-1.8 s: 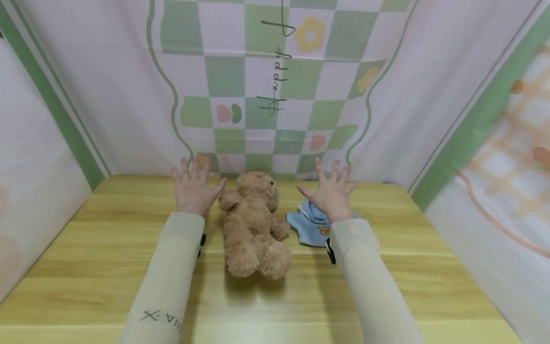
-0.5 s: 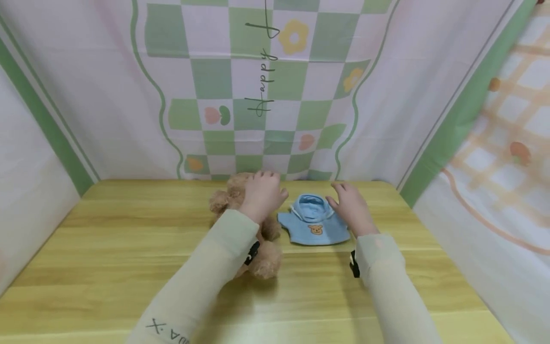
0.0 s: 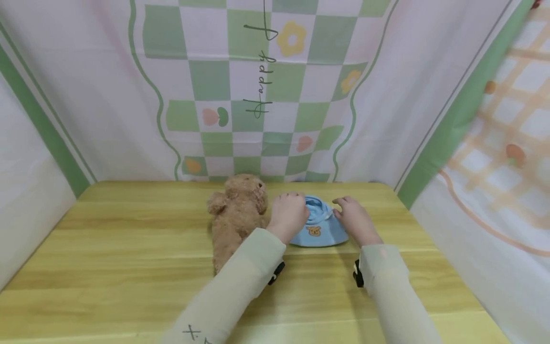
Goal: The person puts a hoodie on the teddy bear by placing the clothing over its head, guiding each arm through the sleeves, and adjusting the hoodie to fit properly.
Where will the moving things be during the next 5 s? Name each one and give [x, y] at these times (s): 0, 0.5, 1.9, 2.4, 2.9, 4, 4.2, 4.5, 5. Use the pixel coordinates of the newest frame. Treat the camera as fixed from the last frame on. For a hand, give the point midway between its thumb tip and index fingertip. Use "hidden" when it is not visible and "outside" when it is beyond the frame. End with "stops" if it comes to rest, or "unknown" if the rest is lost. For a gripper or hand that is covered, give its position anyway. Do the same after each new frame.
small blue hoodie: [317, 224] [313, 223] [312, 227] [311, 229] [312, 222] [282, 192] [271, 190] [257, 192] [243, 201]
left hand: [315, 206] [319, 220] [308, 234] [304, 243] [304, 226] [272, 191] [263, 186] [251, 184] [236, 191]
right hand: [345, 207] [341, 223] [341, 226] [341, 230] [342, 221] [315, 190] [305, 189] [293, 191] [277, 203]

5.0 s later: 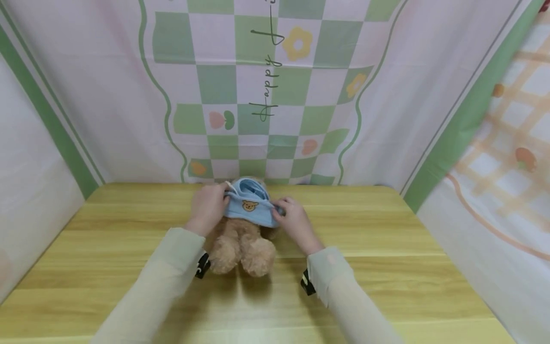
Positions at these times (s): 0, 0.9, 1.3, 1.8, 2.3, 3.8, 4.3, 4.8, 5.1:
brown teddy bear: [244, 229] [243, 226] [255, 226] [268, 230] [281, 231] stops
small blue hoodie: [250, 204] [246, 206] [254, 205] [266, 209] [264, 208] [276, 191] [279, 177] [278, 163] [274, 175]
left hand: [242, 193] [236, 203] [242, 206] [255, 210] [259, 212] [263, 187] [270, 174] [269, 162] [266, 172]
right hand: [282, 206] [278, 213] [288, 210] [303, 207] [295, 212] [308, 184] [308, 169] [310, 163] [305, 178]

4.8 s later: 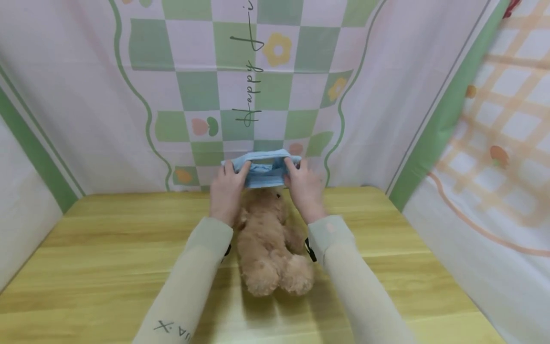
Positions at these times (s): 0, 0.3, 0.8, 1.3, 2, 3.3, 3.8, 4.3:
brown teddy bear: [265, 240] [265, 240] [265, 240] [250, 254] [245, 254] [235, 250] stops
small blue hoodie: [263, 168] [260, 181] [254, 183] [253, 186] [248, 193] [240, 196] stops
left hand: [254, 168] [252, 178] [247, 184] [249, 189] [246, 199] [238, 205] [240, 209] [237, 211]
right hand: [296, 167] [292, 182] [285, 183] [285, 185] [281, 195] [274, 205] [277, 211] [274, 210]

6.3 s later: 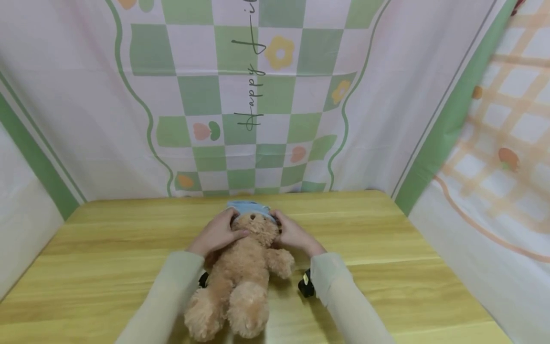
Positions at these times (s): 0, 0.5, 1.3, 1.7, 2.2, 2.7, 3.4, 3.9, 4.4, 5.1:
brown teddy bear: [242, 266] [242, 262] [240, 259] [241, 258] [244, 258] [245, 257] [245, 259] [244, 261] [251, 257] [250, 258]
left hand: [256, 227] [253, 226] [248, 225] [251, 226] [251, 221] [252, 219] [252, 219] [242, 230] [247, 226] [251, 230]
right hand: [280, 228] [282, 227] [281, 227] [275, 223] [284, 230] [273, 219] [270, 220] [282, 217] unknown

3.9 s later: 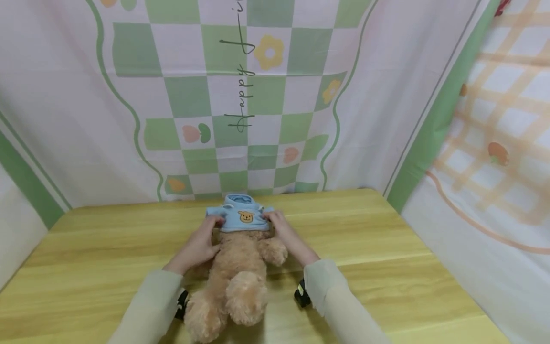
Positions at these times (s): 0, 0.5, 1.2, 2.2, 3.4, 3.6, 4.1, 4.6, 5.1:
brown teddy bear: [238, 265] [245, 261] [244, 261] [243, 262] [245, 260] [246, 259] [252, 256] [253, 255] [256, 256]
left hand: [235, 233] [241, 229] [244, 233] [244, 233] [257, 245] [255, 247] [261, 246] [262, 247] [267, 246]

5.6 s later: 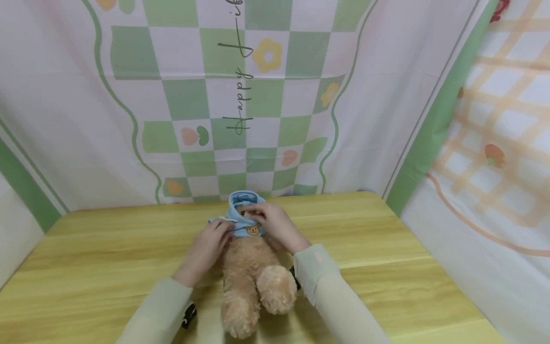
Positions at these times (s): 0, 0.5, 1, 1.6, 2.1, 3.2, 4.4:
left hand: [246, 230] [247, 234] [243, 237] [244, 239] [245, 243] [248, 250] [251, 252]
right hand: [258, 213] [251, 217] [258, 220] [262, 215] [279, 235] [278, 237] [279, 247]

